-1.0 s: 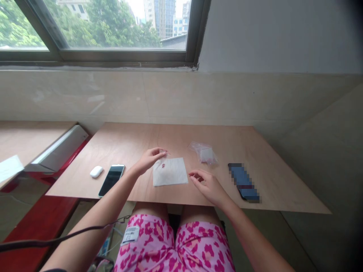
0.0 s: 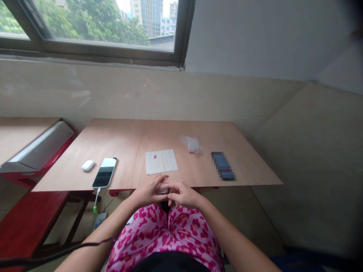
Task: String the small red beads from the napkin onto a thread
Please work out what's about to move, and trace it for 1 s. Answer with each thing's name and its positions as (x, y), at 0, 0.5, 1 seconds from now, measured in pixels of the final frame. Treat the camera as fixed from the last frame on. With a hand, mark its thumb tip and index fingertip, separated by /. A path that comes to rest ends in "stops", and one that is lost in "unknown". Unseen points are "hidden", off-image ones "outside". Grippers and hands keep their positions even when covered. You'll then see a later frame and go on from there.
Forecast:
small flat clear plastic packet: (164, 189) (163, 198) hidden
left hand: (169, 196)/(169, 179) (163, 199)/(168, 193) (164, 203)/(169, 198)
right hand: (169, 198)/(158, 191) (167, 207)/(161, 204) (165, 212)/(160, 207)

